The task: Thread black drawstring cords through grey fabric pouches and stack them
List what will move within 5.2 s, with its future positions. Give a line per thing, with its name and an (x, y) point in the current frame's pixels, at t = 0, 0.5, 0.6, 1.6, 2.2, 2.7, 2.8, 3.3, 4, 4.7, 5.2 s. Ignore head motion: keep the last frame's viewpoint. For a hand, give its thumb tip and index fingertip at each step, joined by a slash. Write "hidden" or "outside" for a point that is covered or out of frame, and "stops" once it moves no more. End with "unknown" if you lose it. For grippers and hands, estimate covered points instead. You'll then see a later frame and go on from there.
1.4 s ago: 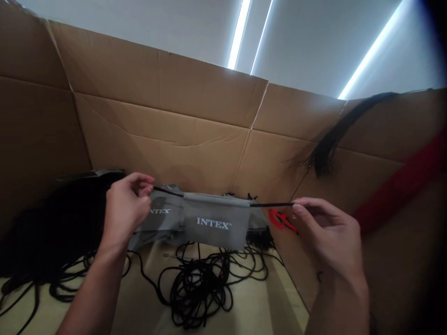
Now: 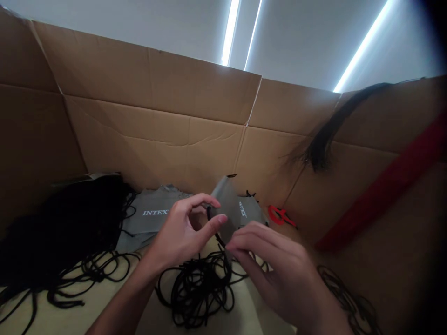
grey INTEX fabric pouch: (226, 207) (224, 252) (220, 256) (230, 268) (225, 265) (225, 250) (224, 249) (222, 241) (211, 225) (216, 234) (213, 235)
black drawstring cord: (219, 237) (221, 225) (222, 224) (237, 227) (227, 221) (226, 220) (226, 219) (224, 213) (216, 208) (215, 205) (214, 209)
left hand: (223, 215)/(221, 208) (220, 222)/(228, 220) (223, 221)/(227, 220) (238, 236)/(235, 231) (236, 232)/(228, 218) (231, 223)/(227, 212) (229, 221)/(226, 211) (222, 216)/(224, 210) (216, 210)/(217, 204) (215, 204)/(215, 200) (214, 208)/(213, 203)
right hand: (236, 246)/(230, 252) (230, 235)/(222, 240) (232, 232)/(225, 237) (246, 217)/(240, 221) (234, 221)/(228, 223) (231, 221)/(224, 220) (230, 222)/(224, 220) (227, 216)/(223, 216) (220, 213)/(222, 217) (217, 206)/(225, 206) (217, 211)/(218, 199)

